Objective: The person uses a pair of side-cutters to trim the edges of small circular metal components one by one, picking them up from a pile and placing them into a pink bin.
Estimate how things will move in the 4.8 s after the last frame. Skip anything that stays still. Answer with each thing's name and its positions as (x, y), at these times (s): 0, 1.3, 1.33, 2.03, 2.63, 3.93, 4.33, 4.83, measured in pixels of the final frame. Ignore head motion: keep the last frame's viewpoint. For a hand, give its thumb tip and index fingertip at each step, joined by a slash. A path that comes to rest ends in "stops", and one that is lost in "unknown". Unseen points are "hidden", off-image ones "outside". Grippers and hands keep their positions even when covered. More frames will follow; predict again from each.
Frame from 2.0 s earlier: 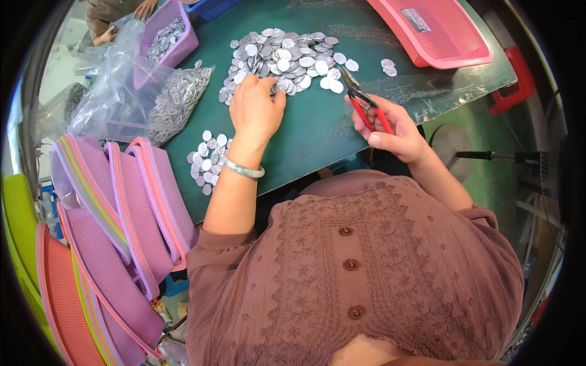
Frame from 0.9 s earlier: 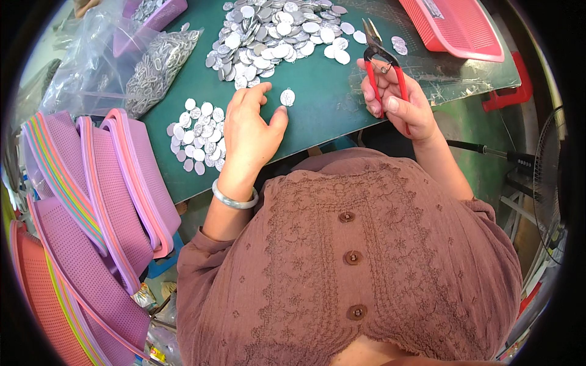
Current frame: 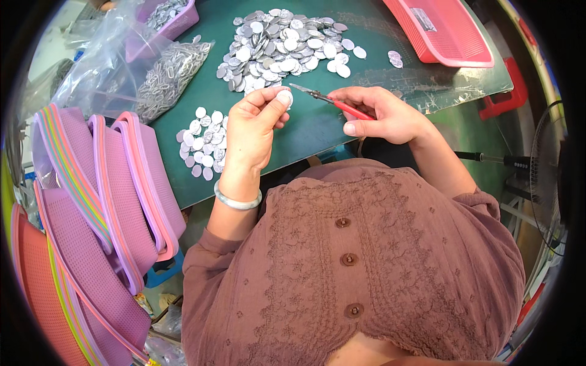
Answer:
red-handled side-cutters: (333, 102) (328, 109) (328, 109) (331, 93) stops
small silver metal disc: (285, 98) (286, 105) (286, 105) (282, 101) (267, 121) (266, 81) (278, 87) (280, 93)
left hand: (286, 97)/(287, 91) (289, 103)/(287, 96) (289, 102)/(287, 95) (266, 99)/(279, 94) (227, 90)/(281, 80) (257, 87)/(261, 83) (268, 92)/(267, 81) (272, 96)/(275, 84)
right hand: (346, 132)/(331, 105) (341, 138)/(327, 119) (341, 138)/(327, 118) (344, 117)/(328, 103) (348, 114)/(332, 101) stops

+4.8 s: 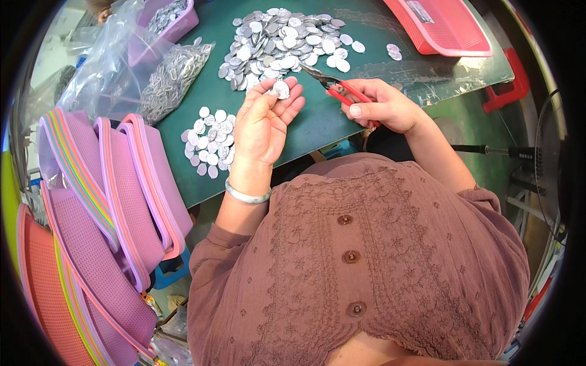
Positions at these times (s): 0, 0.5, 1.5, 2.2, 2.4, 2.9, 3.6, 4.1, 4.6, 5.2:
red-handled side-cutters: (334, 85) (334, 85) (335, 83) (336, 82) (336, 82) (335, 85) (334, 87) (327, 103) (326, 103) (328, 91)
small silver metal disc: hidden hidden hidden (251, 94) (248, 95) (282, 97) (285, 95) (286, 99) (286, 102) (283, 95)
left hand: (273, 93)/(276, 81) (264, 94)/(278, 76) (244, 100)/(259, 92) (246, 99)/(250, 86) (254, 98)/(250, 91) (272, 96)/(280, 86) (281, 95)/(281, 83) (288, 97)/(280, 83) (290, 99)/(280, 83) (271, 91)/(278, 81)
right hand: (350, 111)/(331, 96) (350, 110)/(331, 94) (351, 110)/(333, 95) (353, 110)/(332, 96) (352, 110)/(334, 95) (351, 109)/(333, 95) (350, 115)/(331, 97) (343, 133)/(325, 108) (342, 130)/(326, 111) (347, 114)/(328, 101)

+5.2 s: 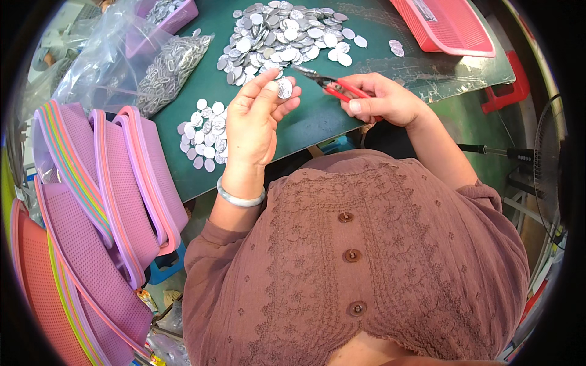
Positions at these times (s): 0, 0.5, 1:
small silver metal disc: (284, 88) (282, 85) (269, 98)
left hand: (272, 83)/(279, 73) (255, 80)/(275, 74) (227, 77)/(290, 69)

